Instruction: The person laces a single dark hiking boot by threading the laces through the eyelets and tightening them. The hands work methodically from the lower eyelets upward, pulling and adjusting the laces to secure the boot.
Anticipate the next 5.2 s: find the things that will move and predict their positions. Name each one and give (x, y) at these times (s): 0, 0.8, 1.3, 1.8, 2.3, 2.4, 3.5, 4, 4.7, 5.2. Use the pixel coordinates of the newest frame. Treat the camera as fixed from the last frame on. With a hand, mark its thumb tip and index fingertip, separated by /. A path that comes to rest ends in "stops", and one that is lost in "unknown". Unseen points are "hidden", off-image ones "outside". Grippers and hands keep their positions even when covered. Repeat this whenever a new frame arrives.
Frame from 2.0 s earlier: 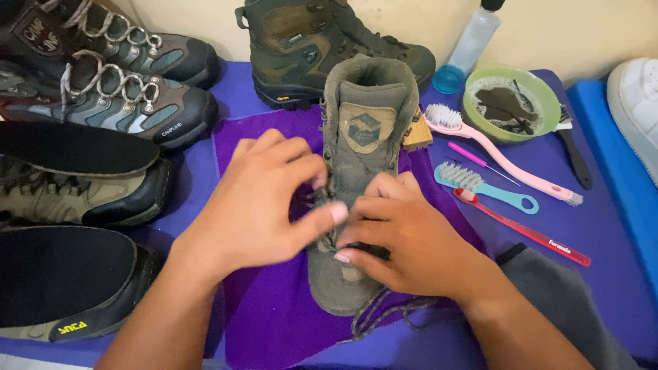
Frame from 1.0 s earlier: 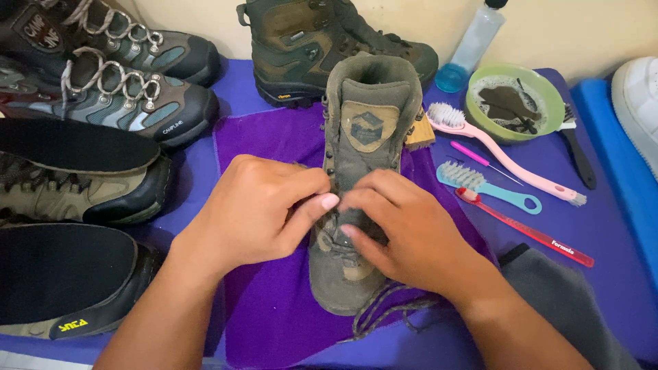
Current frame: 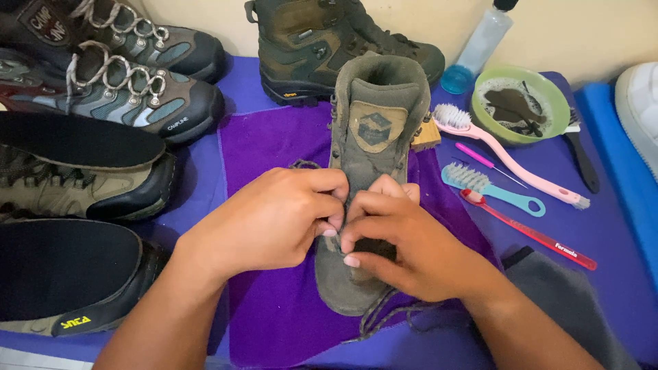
dark speckled boot lace: (380, 309) (381, 308) (371, 319) (376, 317) (382, 317) (385, 319) (384, 320) (381, 321) (421, 264) (306, 300)
left hand: (328, 226)/(329, 233) (329, 247)/(331, 233) (320, 228)/(321, 236) (324, 230)/(323, 237) (329, 236)/(329, 243) (332, 241)/(329, 243) (327, 236)/(329, 242) (338, 242)/(331, 244) (340, 237)/(328, 242) (327, 232)/(308, 236)
right hand: (343, 259)/(347, 259) (352, 235)/(346, 230) (333, 254)/(345, 253) (332, 253)/(345, 251) (354, 245)/(359, 246) (365, 226)/(354, 227) (334, 261)/(337, 253) (368, 283)/(347, 275) (323, 363)/(302, 368) (333, 272)/(339, 266)

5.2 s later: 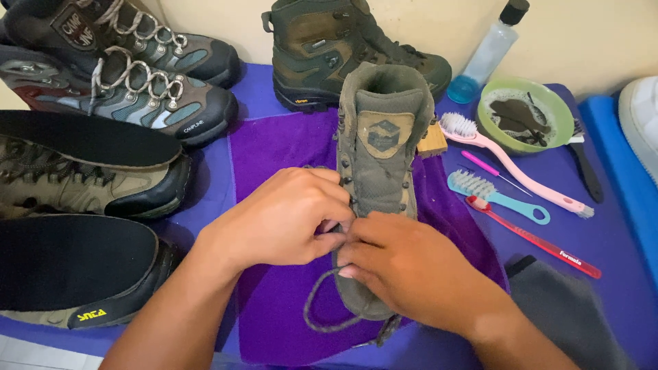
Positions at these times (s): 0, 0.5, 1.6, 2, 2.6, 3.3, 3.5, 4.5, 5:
dark speckled boot lace: (314, 298) (316, 320) (317, 298) (324, 261) (347, 261) (318, 300) (346, 267) (328, 343) (337, 257)
left hand: (336, 232)/(317, 235) (341, 234)/(339, 242) (334, 232)/(322, 235) (349, 239)/(339, 243) (350, 241)/(339, 244) (334, 235)/(323, 237) (348, 236)/(339, 242) stops
right hand: (340, 271)/(346, 266) (331, 304)/(314, 303) (343, 277)/(344, 275) (323, 338)/(319, 341) (304, 364)/(299, 359) (337, 282)/(342, 283) outside/(304, 364) (334, 331)/(333, 328) (330, 331)/(315, 347)

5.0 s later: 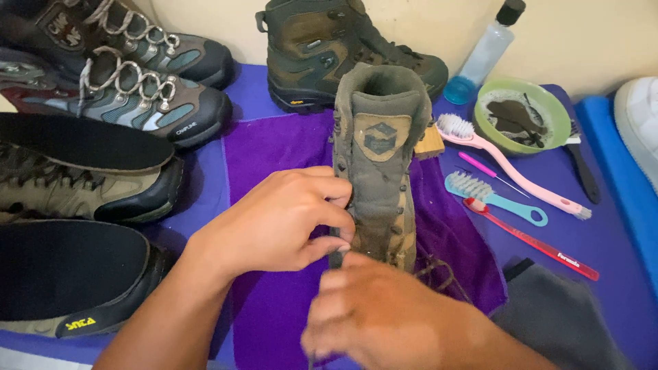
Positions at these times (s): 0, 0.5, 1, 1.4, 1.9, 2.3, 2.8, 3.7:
dark speckled boot lace: (335, 261) (336, 309) (323, 353) (337, 292) (329, 294) (320, 297) (311, 298) (301, 289)
left hand: (346, 243)/(339, 246) (343, 240)/(326, 240) (348, 241)/(338, 246) (337, 248)/(321, 245) (343, 265)/(320, 261) (337, 256)/(319, 259) (320, 261)/(310, 263) (302, 207)/(294, 202)
right hand: (328, 337)/(313, 355) (340, 279)/(350, 269) (327, 339)/(327, 336) (362, 243)/(356, 239) (367, 235)/(369, 244) (366, 236)/(372, 241) (352, 247)/(362, 238) (383, 270)/(384, 248)

